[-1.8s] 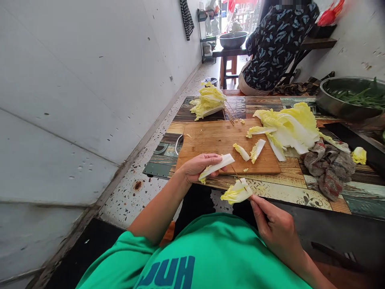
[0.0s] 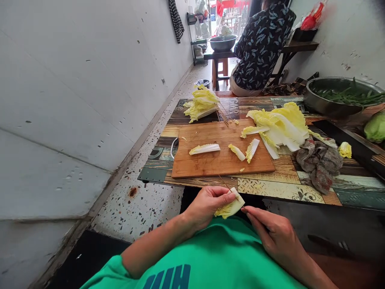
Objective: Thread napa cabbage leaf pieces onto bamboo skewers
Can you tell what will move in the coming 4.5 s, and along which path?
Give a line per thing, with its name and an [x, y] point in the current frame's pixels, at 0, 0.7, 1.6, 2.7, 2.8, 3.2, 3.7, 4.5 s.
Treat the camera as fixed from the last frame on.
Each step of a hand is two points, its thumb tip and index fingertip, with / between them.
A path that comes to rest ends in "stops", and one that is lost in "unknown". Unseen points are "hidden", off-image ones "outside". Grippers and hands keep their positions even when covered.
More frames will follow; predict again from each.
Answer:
bamboo skewer with cabbage leaves: [235, 205] [236, 194] [232, 175] [230, 187] [231, 190] [236, 184] [234, 183] [239, 191]
short napa cabbage piece: [229, 199] [229, 188] [220, 174] [219, 180] [224, 185] [230, 180] [228, 181] [232, 189]
long napa cabbage piece: [205, 149] [205, 149] [205, 149] [205, 149] [205, 149] [208, 146] [208, 148] [209, 163]
left hand: [239, 194]/[238, 202] [237, 197]/[239, 193] [235, 175]/[237, 177] [231, 180]/[229, 185] [235, 184]/[231, 191] [214, 152]/[215, 145] [215, 152]/[210, 149] [216, 156]/[216, 158]
right hand: [250, 216]/[240, 211] [247, 207]/[239, 204] [238, 199]/[228, 192] [239, 205]/[229, 203] [240, 205]/[230, 203] [245, 196]/[238, 191] [244, 195]/[238, 188] [252, 206]/[244, 195]

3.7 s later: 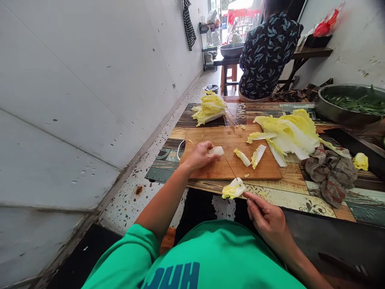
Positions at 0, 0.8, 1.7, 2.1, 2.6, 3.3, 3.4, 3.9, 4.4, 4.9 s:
bamboo skewer with cabbage leaves: [238, 189] [243, 196] [247, 204] [249, 203] [268, 236] [279, 248] [279, 248] [263, 215] [270, 233] [262, 223]
short napa cabbage piece: [232, 185] [236, 194] [240, 203] [243, 202] hidden hidden hidden [259, 218] [262, 237] [252, 224]
long napa cabbage piece: [214, 152] [213, 167] [216, 174] [222, 177] [235, 201] [241, 203] [241, 202] [229, 194] [235, 201] [248, 206]
left hand: [220, 156]/[215, 153] [221, 160]/[221, 162] [226, 169]/[227, 174] [233, 171]/[232, 175] [244, 193]/[247, 196] [249, 199]/[252, 202] [249, 199]/[252, 202] [238, 188]/[241, 193] [242, 196]/[245, 205] [247, 202]/[250, 205]
right hand: [248, 202]/[242, 194] [255, 213]/[247, 201] [263, 223]/[252, 210] [262, 205]/[257, 187] [265, 211]/[246, 196] [268, 211]/[249, 204] [266, 209]/[248, 205] [275, 201]/[265, 183] [284, 247]/[274, 259] [277, 234]/[271, 245]

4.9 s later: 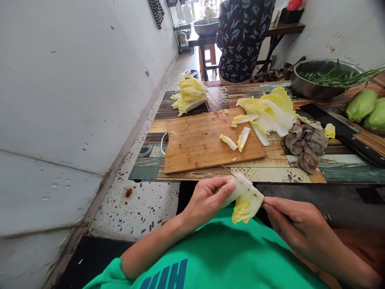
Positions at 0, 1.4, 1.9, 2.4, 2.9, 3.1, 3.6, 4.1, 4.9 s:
bamboo skewer with cabbage leaves: [251, 200] [242, 184] [242, 185] [243, 187] [245, 188] [245, 187] [266, 180] [279, 180] [253, 181]
short napa cabbage piece: [243, 203] [238, 191] [240, 193] [241, 196] [243, 196] [243, 196] [266, 187] [277, 187] [253, 188]
long napa cabbage piece: [237, 188] [228, 182] [228, 183] [228, 186] [230, 187] [231, 186] [254, 176] [266, 176] [243, 178]
small curved napa cabbage piece: [228, 142] [215, 159] [215, 158] [221, 162] [225, 165] [228, 168] [250, 165] [263, 164] [237, 168]
narrow napa cabbage piece: [243, 139] [243, 139] [243, 139] [243, 139] [243, 139] [243, 139] [243, 139] [251, 132] [232, 156]
left hand: [236, 184]/[240, 186] [219, 155]/[219, 157] [219, 155]/[219, 158] [223, 162]/[222, 164] [226, 162]/[225, 165] [231, 165]/[228, 170] [232, 146]/[231, 147] [251, 135]/[248, 135] [237, 157]/[233, 155]
right hand: [265, 207]/[261, 218] [255, 196]/[255, 210] [256, 199]/[248, 206] [257, 200]/[250, 209] [260, 202]/[250, 207] [259, 201]/[250, 207] [283, 196]/[274, 203] [297, 197]/[288, 204] [269, 194]/[265, 207]

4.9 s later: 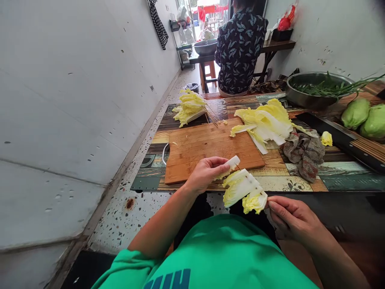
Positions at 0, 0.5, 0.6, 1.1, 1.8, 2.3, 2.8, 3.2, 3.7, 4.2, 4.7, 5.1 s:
bamboo skewer with cabbage leaves: [251, 191] [251, 194] [252, 194] [253, 194] [256, 196] [255, 196] [257, 197] [256, 198] [254, 196] [256, 199] [254, 190] [248, 183]
short napa cabbage piece: [251, 198] [252, 202] [252, 202] [253, 203] [256, 206] [255, 205] [257, 207] [257, 208] [254, 206] [255, 211] [253, 199] [245, 190]
long napa cabbage piece: [242, 188] [240, 192] [240, 193] [241, 193] [243, 196] [243, 195] [244, 197] [242, 198] [240, 196] [242, 200] [240, 190] [238, 178]
small curved napa cabbage piece: [235, 177] [234, 180] [234, 180] [236, 180] [238, 182] [238, 182] [239, 183] [238, 183] [236, 182] [237, 188] [239, 178] [234, 167]
narrow napa cabbage piece: [229, 166] [226, 167] [225, 168] [226, 169] [228, 169] [231, 172] [230, 171] [231, 172] [231, 172] [234, 177] [239, 172] [230, 162]
left hand: [234, 166]/[231, 165] [230, 163]/[230, 165] [231, 164]/[231, 166] [232, 165]/[232, 165] [234, 166]/[234, 166] [236, 167]/[236, 166] [235, 167]/[235, 167] [236, 169]/[238, 168] [238, 167]/[239, 168] [240, 175]/[241, 177] [240, 167]/[242, 171] [235, 166]/[231, 155]
right hand: [268, 204]/[265, 218] [269, 205]/[266, 221] [269, 206]/[265, 220] [270, 209]/[264, 221] [273, 211]/[272, 227] [273, 211]/[270, 225] [275, 213]/[274, 229] [275, 212]/[276, 230] [271, 210]/[267, 223] [272, 216]/[267, 226] [271, 204]/[267, 217] [264, 196]/[261, 209]

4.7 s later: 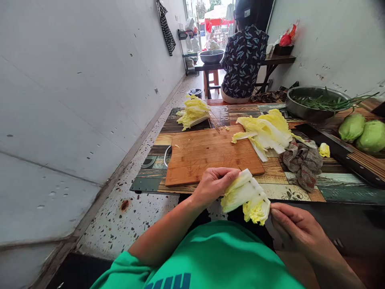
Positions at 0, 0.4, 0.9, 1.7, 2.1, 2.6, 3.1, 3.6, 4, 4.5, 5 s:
bamboo skewer with cabbage leaves: [254, 196] [248, 188] [246, 187] [247, 190] [246, 193] [248, 196] [250, 198] [251, 197] [251, 198] [251, 198] [248, 196]
short napa cabbage piece: [253, 205] [246, 195] [244, 195] [243, 198] [244, 201] [246, 205] [248, 208] [249, 207] [249, 208] [249, 208] [246, 205]
long napa cabbage piece: [240, 195] [239, 183] [235, 184] [237, 185] [233, 188] [235, 192] [236, 194] [237, 193] [237, 194] [236, 194] [234, 192]
small curved napa cabbage piece: [239, 183] [235, 172] [233, 174] [232, 172] [224, 163] [227, 169] stops
narrow napa cabbage piece: [240, 177] [232, 167] [231, 167] [200, 156] stops
left hand: [241, 172]/[243, 176] [237, 171]/[233, 160] [236, 168]/[232, 176] [238, 174]/[235, 172] [227, 163]/[226, 165] [230, 165]/[229, 170] stops
right hand: [270, 210]/[266, 223] [263, 201]/[261, 215] [261, 200]/[261, 214] [260, 203]/[260, 219] [261, 210]/[250, 213] [263, 211]/[251, 211] [266, 213]/[255, 215] [267, 213]/[257, 214] [268, 213]/[255, 213] [266, 213]/[256, 216] [263, 210]/[252, 212]

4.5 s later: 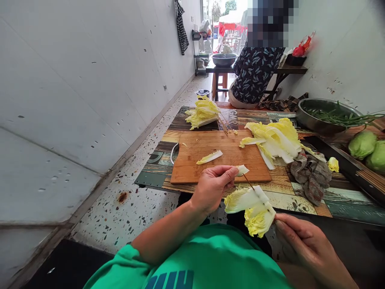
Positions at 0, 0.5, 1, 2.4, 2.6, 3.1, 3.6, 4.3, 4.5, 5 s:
bamboo skewer with cabbage leaves: [258, 206] [255, 202] [252, 200] [247, 195] [246, 194] [247, 196] [248, 198] [249, 199] stops
short napa cabbage piece: [256, 215] [253, 212] [248, 208] [246, 202] [245, 201] [246, 204] [247, 205] [248, 207] stops
long napa cabbage piece: [243, 199] [241, 197] [241, 194] [237, 192] [236, 190] [236, 193] [236, 194] [237, 195] stops
small curved napa cabbage piece: [240, 171] [239, 172] [243, 179] [234, 180] [234, 178] [233, 181] [234, 182] stops
narrow napa cabbage piece: [210, 157] [210, 157] [210, 157] [228, 161] [229, 163] [230, 168] [231, 170] stops
left hand: [242, 169]/[239, 172] [242, 170]/[239, 174] [248, 174]/[243, 178] [234, 163]/[230, 155] [235, 165]/[231, 159] [235, 166]/[234, 165] [236, 165]/[234, 167] [236, 166]/[235, 167] [236, 166]/[234, 167] [237, 169]/[236, 170]
right hand: [274, 223]/[262, 224] [271, 218]/[258, 219] [266, 215]/[258, 223] [261, 210]/[258, 222] [261, 209]/[259, 220] [262, 211]/[261, 224] [264, 212]/[261, 225] [265, 215]/[258, 224] stops

